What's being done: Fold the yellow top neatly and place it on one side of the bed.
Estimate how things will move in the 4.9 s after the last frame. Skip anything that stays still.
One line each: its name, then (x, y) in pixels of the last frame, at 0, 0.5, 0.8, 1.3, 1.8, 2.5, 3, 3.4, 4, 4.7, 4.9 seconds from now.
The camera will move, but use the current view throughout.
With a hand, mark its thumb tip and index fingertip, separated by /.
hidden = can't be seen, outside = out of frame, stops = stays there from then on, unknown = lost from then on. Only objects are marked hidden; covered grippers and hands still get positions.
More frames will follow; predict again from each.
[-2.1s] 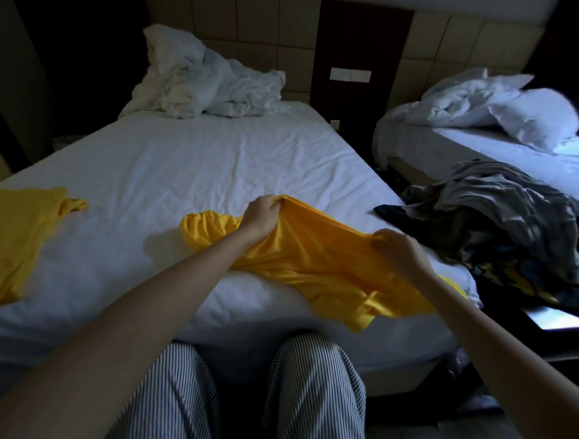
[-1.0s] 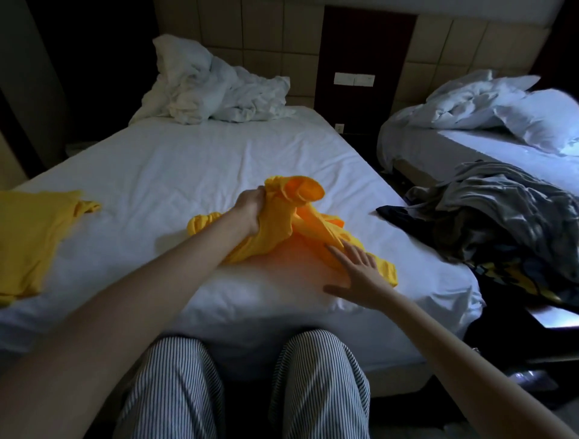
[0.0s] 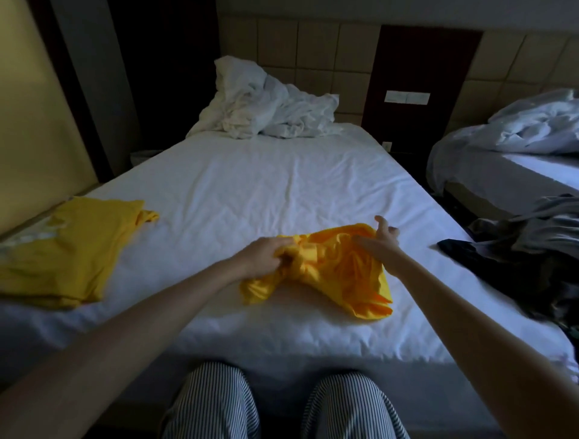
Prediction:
yellow T-shirt: (330, 267) (326, 242) (311, 268) (284, 277) (295, 276) (281, 234) (289, 217) (265, 239) (272, 238) (271, 244) (278, 233)
left hand: (283, 259)/(297, 248) (284, 157)/(273, 185) (252, 166)/(258, 186) (272, 238)/(290, 213) (235, 249)/(237, 248) (224, 155)/(206, 145) (211, 131)/(212, 129) (186, 170)/(187, 153) (205, 172)/(214, 165) (201, 222)/(169, 219) (205, 186)/(213, 195)
right hand: (354, 239)/(371, 220) (337, 210)/(323, 204) (343, 271)/(336, 274) (265, 221)/(249, 194) (307, 218)/(314, 210) (348, 184)/(359, 182) (363, 147)/(365, 150) (326, 178)/(341, 167) (364, 159)/(361, 161) (349, 200)/(360, 187) (356, 187)/(352, 189)

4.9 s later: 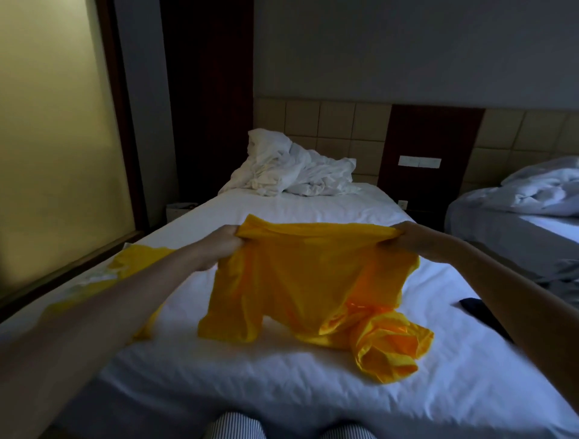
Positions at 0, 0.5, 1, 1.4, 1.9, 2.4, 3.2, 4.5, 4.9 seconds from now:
yellow T-shirt: (312, 282) (335, 266) (341, 289) (350, 216) (330, 256) (327, 295) (312, 265) (305, 251) (305, 267)
left hand: (253, 240)/(259, 247) (256, 210)/(252, 213) (281, 243)/(270, 229) (271, 156)/(280, 159) (266, 195)/(268, 198) (259, 247)/(255, 249) (267, 230)/(262, 229) (263, 287)/(261, 283) (246, 311)/(256, 306)
right hand: (380, 245)/(376, 247) (403, 229)/(410, 229) (410, 238)/(409, 219) (438, 177)/(422, 174) (412, 214)/(408, 216) (393, 261)/(394, 255) (368, 231)/(363, 224) (359, 294)/(362, 293) (370, 319)/(367, 305)

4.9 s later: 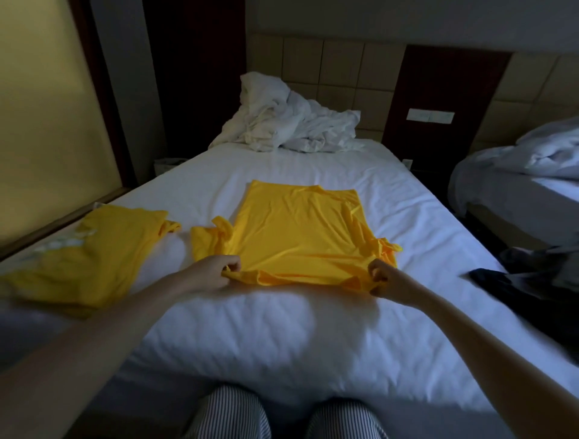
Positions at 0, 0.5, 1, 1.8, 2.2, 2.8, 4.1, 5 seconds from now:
yellow T-shirt: (299, 235) (301, 260) (295, 262) (289, 262) (304, 262) (305, 264) (310, 257) (338, 269)
left hand: (231, 283)/(242, 278) (247, 322)/(246, 305) (205, 283)/(200, 280) (158, 258)/(168, 257) (268, 269)/(265, 274) (274, 292)/(281, 277) (416, 273)/(410, 268) (397, 247)/(401, 248)
right hand: (370, 293)/(367, 278) (375, 329)/(378, 319) (274, 352)/(279, 299) (216, 353)/(221, 332) (218, 383)/(228, 342) (340, 326)/(345, 302) (434, 294)/(434, 302) (429, 278)/(423, 278)

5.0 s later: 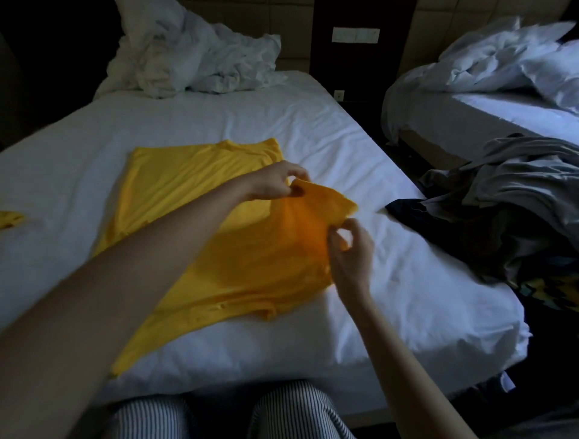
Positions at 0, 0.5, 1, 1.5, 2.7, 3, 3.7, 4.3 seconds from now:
yellow T-shirt: (231, 235) (197, 234) (188, 251) (180, 248) (194, 244) (210, 244) stops
left hand: (301, 194)/(307, 194) (261, 255)/(270, 235) (158, 309)/(175, 278) (93, 317)/(111, 299) (83, 167)/(95, 172) (129, 175)/(130, 183) (189, 216)/(190, 201) (166, 207)/(159, 194)
right hand: (330, 227)/(328, 226) (288, 283)/(289, 254) (275, 331)/(270, 282) (308, 292)/(300, 291) (250, 150)/(253, 158) (247, 159)/(248, 163) (212, 210)/(216, 196) (207, 209)/(204, 207)

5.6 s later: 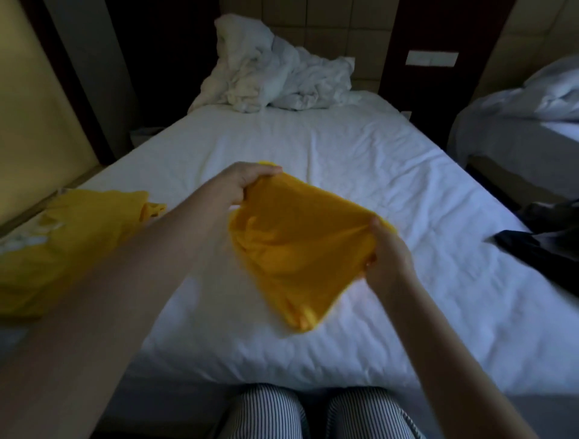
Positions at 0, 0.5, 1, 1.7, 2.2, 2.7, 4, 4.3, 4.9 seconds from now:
yellow T-shirt: (303, 240) (304, 162) (298, 252) (291, 259) (295, 257) (289, 257) (292, 283) (249, 282) (96, 246)
right hand: (366, 218)/(361, 222) (384, 116)/(386, 112) (367, 272)/(368, 298) (335, 257)/(333, 246) (313, 248)/(314, 228) (280, 232)/(280, 214) (300, 262)/(303, 245) (266, 268)/(270, 246) (87, 234)/(125, 211)

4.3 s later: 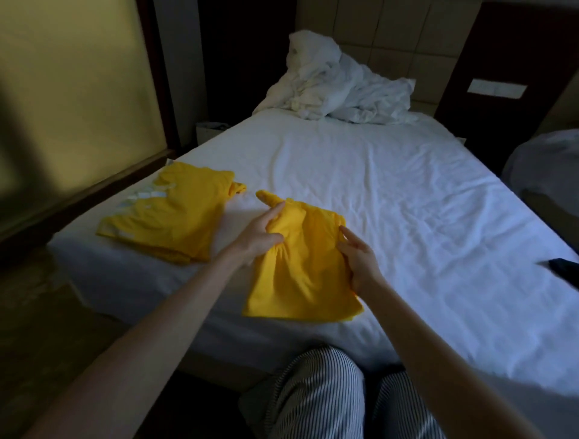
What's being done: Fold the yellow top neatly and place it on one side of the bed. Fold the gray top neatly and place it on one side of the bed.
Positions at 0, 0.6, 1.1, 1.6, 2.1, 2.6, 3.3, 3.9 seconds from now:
yellow T-shirt: (303, 262) (176, 203) (181, 202) (194, 196) stops
left hand: (281, 236)/(282, 201) (168, 157)/(152, 135) (183, 208)/(179, 191) (260, 221)/(260, 227) (458, 268)/(455, 276) (551, 296)/(546, 288) (562, 299)/(545, 299) (474, 234)/(472, 236)
right hand: (335, 245)/(338, 229) (201, 193)/(223, 182) (182, 229)/(197, 206) (284, 236)/(279, 233) (493, 286)/(480, 281) outside outside (537, 315)/(534, 295)

